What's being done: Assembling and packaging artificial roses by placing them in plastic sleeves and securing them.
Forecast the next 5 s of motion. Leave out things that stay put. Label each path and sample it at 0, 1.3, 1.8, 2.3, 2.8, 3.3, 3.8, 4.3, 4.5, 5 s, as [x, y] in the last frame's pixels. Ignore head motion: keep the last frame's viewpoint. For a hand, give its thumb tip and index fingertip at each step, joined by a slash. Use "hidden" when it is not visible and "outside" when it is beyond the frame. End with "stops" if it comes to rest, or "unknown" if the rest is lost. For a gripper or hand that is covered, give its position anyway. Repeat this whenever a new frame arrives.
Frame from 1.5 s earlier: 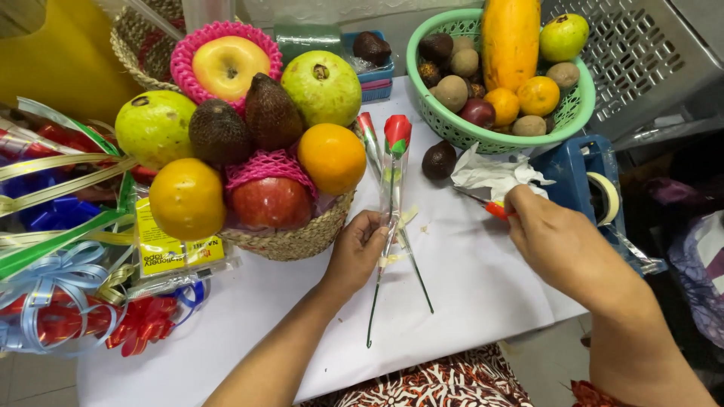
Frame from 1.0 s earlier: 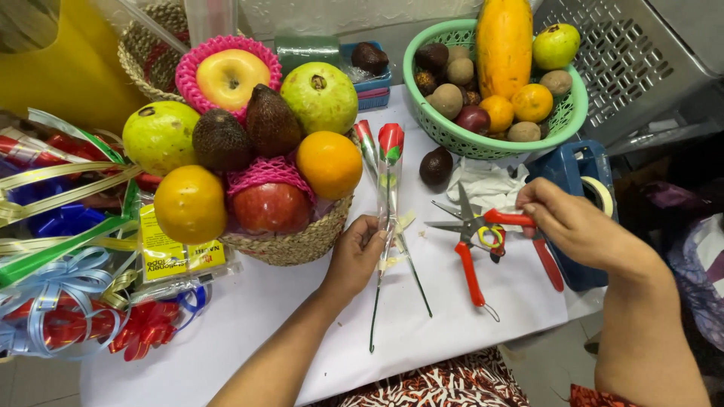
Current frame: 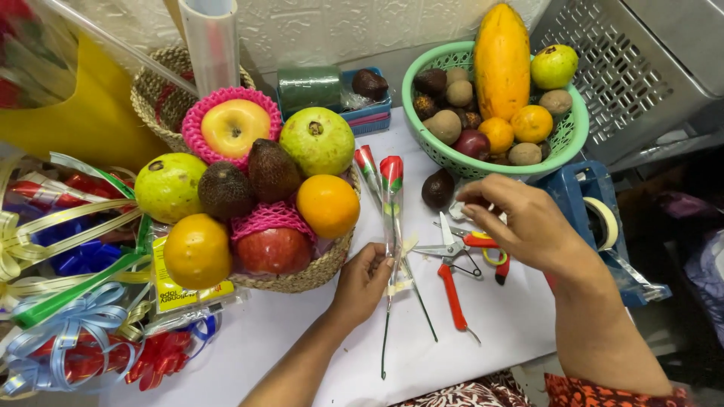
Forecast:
red artificial rose in clear plastic sleeve: [391, 258] [388, 262] [389, 262] [390, 258] [387, 259] [387, 251] [387, 247] [388, 246] [389, 245] [405, 247]
red-handled pruning shears: [457, 256] [457, 256] [457, 256] [457, 256] [457, 256] [452, 260] [472, 240] [493, 238] [492, 242] [452, 281]
right hand: [463, 206]/[459, 198] [224, 207]/[204, 163] [265, 198]/[229, 120] [368, 161]/[365, 103] [440, 245]/[439, 231] [438, 299]/[472, 235] [465, 273]/[487, 226] [480, 261]/[477, 233] [478, 262]/[470, 239] [454, 308]/[443, 272]

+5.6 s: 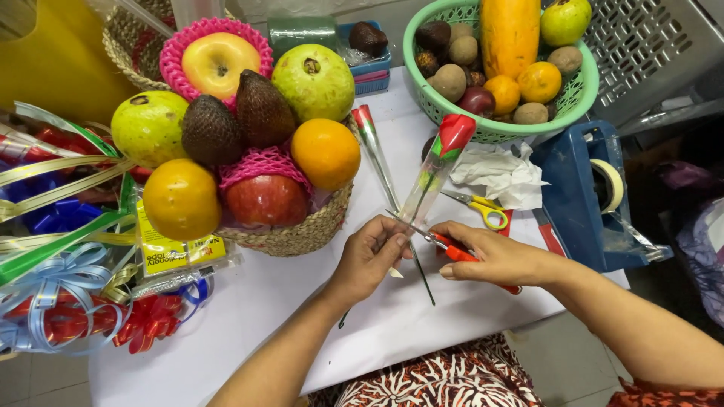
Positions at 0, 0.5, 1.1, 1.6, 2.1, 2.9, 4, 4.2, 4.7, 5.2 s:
red artificial rose in clear plastic sleeve: [412, 214] [428, 221] [445, 215] [437, 215] [432, 208] [433, 205] [436, 205] [436, 203] [439, 209] [446, 205]
red-handled pruning shears: [446, 244] [457, 249] [473, 241] [464, 242] [462, 237] stops
left hand: [404, 235]/[408, 234] [420, 243]/[422, 247] [437, 237]/[432, 240] [429, 236]/[427, 237] [423, 230]/[430, 234] [425, 228]/[431, 238] [429, 228]/[438, 230] [427, 227]/[432, 228] [428, 231]/[435, 233] [431, 226]/[437, 238]
right hand: [439, 269]/[429, 243] [450, 275]/[441, 239] [457, 272]/[451, 226] [449, 269]/[449, 238] [449, 262]/[450, 231] [444, 254]/[447, 228] [448, 255]/[452, 236] [445, 256]/[447, 236] [430, 261]/[429, 224] [434, 255]/[434, 231]

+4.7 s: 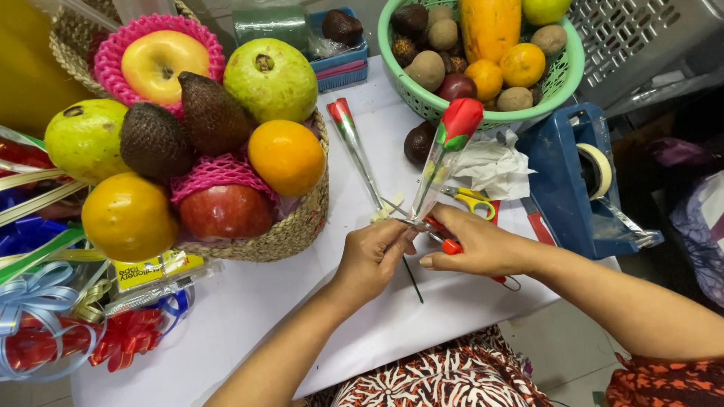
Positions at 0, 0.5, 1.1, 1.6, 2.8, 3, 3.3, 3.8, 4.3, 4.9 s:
red artificial rose in clear plastic sleeve: [422, 207] [428, 203] [421, 194] [404, 185] [433, 211] [429, 215] [413, 196] [409, 193] [405, 189] [424, 211]
red-handled pruning shears: [439, 234] [442, 234] [441, 228] [430, 213] [452, 251] [451, 253] [447, 226] [440, 207] [431, 207] [450, 252]
left hand: [412, 230]/[419, 232] [413, 226]/[420, 238] [412, 221]/[417, 233] [395, 209]/[407, 225] [425, 250]/[426, 195] [426, 254]/[427, 196] [410, 226]/[396, 202] [397, 225]/[411, 215] [393, 221]/[404, 213] [419, 252]/[412, 225]
right hand: [415, 261]/[414, 223] [419, 255]/[419, 229] [421, 243]/[427, 230] [422, 225]/[434, 206] [448, 276]/[444, 284] [456, 284]/[445, 290] [428, 246]/[437, 227] [456, 204]/[453, 187] [429, 208]/[441, 189] [438, 281]/[454, 268]

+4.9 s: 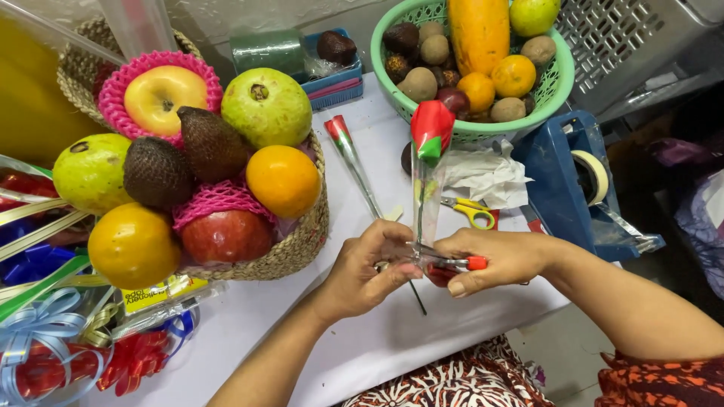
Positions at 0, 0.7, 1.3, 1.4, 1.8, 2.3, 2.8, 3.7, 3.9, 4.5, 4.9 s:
red artificial rose in clear plastic sleeve: [422, 224] [405, 206] [418, 207] [418, 209] [414, 207] [411, 204] [406, 204] [412, 207] [417, 203] [419, 213] [418, 206]
red-handled pruning shears: [450, 263] [437, 226] [443, 239] stops
left hand: [419, 265]/[412, 239] [396, 232]/[411, 232] [399, 233]/[410, 243] [399, 234]/[410, 243] [399, 231]/[414, 239] [404, 235]/[413, 232] [399, 236]/[407, 238] [401, 241]/[408, 242] [406, 236]/[411, 232] [403, 236]/[410, 254] [404, 232]/[416, 241]
right hand: [439, 294]/[456, 279] [440, 226]/[445, 209] [419, 267]/[419, 227] [424, 269]/[414, 226] [422, 269]/[411, 229] [423, 273]/[410, 228] [421, 268]/[427, 241] [424, 260]/[429, 240] [429, 257]/[433, 240] [419, 267]/[422, 235] [430, 256]/[429, 233]

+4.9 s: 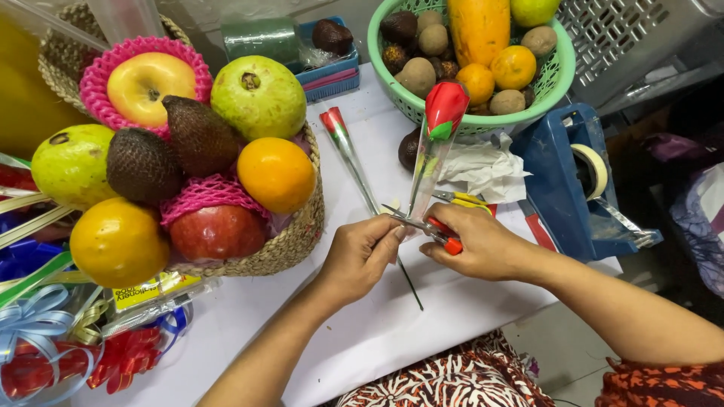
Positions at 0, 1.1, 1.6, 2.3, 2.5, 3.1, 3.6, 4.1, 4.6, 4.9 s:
red artificial rose in clear plastic sleeve: [416, 200] [415, 201] [418, 209] [413, 206] [414, 207] [403, 206] [403, 206] [412, 213] stops
red-handled pruning shears: [440, 234] [439, 232] [435, 237] [435, 231] [434, 230] [427, 230] [426, 233] [433, 238] [427, 248] [426, 246]
left hand: [402, 227]/[413, 236] [401, 228]/[410, 226] [400, 236]/[410, 233] [397, 231]/[401, 234] [403, 239]/[397, 230] [406, 232]/[398, 213] [408, 232]/[399, 212] [419, 244]/[411, 218] [420, 247]/[406, 234] [419, 242]/[404, 233]
right hand: [427, 251]/[427, 227] [426, 247]/[427, 230] [408, 256]/[418, 234] [421, 245]/[430, 226] [423, 245]/[429, 224] [414, 254]/[417, 217] [412, 250]/[420, 222] [410, 251]/[423, 227] [411, 261]/[417, 244] [414, 262]/[420, 244]

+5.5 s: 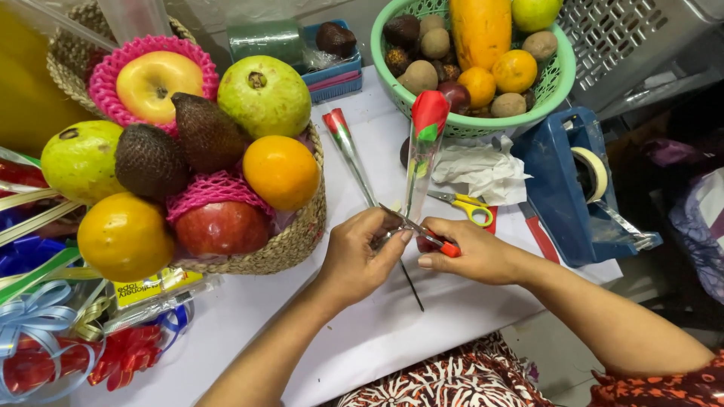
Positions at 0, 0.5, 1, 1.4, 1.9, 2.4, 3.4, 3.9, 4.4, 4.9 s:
red artificial rose in clear plastic sleeve: [412, 206] [422, 213] [416, 219] [413, 219] [421, 214] [418, 219] [417, 209] [423, 224] stops
red-handled pruning shears: [433, 239] [442, 252] [436, 253] [435, 249] [445, 256] [438, 249] [440, 233] [442, 248] stops
left hand: [409, 232]/[403, 228] [407, 233]/[414, 249] [407, 243]/[407, 269] [409, 237]/[405, 261] [414, 241]/[409, 256] [404, 226]/[408, 255] [401, 231]/[412, 230] [405, 239]/[409, 249] [408, 242]/[415, 240] [420, 248]/[414, 224]
right hand: [418, 258]/[420, 244] [442, 280]/[420, 247] [419, 282]/[417, 253] [423, 272]/[436, 255] [437, 287]/[436, 282] [420, 280]/[410, 246] [433, 250]/[443, 226] [421, 274]/[421, 231] [429, 266]/[436, 238] [428, 268]/[433, 243]

